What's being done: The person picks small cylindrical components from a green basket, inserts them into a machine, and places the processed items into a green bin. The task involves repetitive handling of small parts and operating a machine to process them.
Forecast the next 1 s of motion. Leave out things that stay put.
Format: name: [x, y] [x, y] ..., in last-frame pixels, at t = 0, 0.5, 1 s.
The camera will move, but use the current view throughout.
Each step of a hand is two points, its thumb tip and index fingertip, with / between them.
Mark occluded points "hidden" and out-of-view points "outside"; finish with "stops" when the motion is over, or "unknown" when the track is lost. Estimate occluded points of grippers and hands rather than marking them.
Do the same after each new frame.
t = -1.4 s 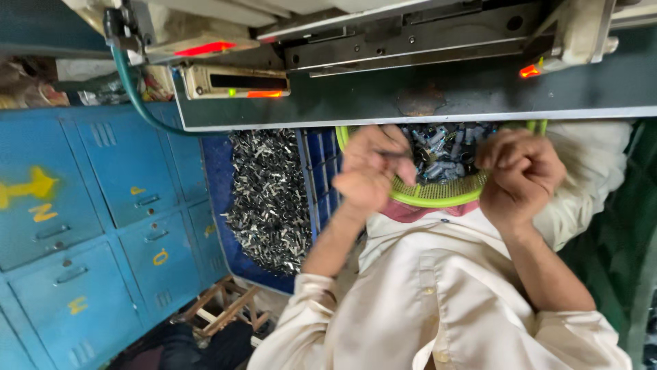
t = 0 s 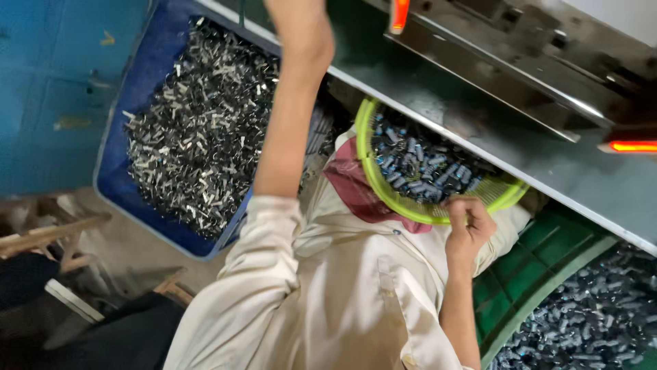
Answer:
lime green plastic basket of components: [436, 168] [435, 176] [446, 185]
right hand: [455, 200]/[452, 205] [419, 205]/[424, 209] [397, 157]/[399, 143]

